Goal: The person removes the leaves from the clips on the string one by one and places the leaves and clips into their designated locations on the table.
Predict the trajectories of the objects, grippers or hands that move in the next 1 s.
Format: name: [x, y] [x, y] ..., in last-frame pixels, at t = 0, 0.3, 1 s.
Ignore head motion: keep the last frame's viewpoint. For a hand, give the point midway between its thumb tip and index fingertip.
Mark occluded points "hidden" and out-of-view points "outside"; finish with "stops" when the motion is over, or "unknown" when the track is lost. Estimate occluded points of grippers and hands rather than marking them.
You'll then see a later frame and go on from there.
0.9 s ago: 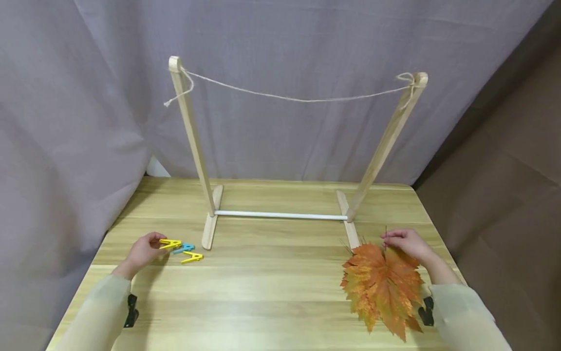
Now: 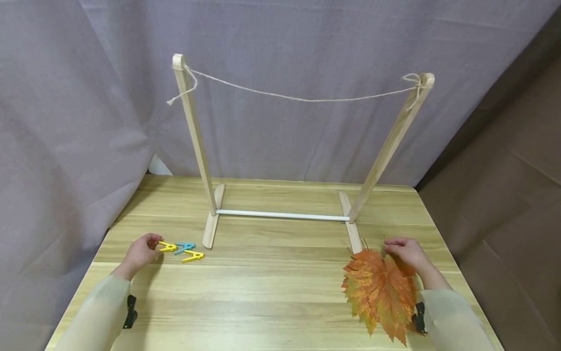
left hand: [173, 246] [171, 240] [165, 215]
right hand: [394, 244] [399, 242] [413, 219]

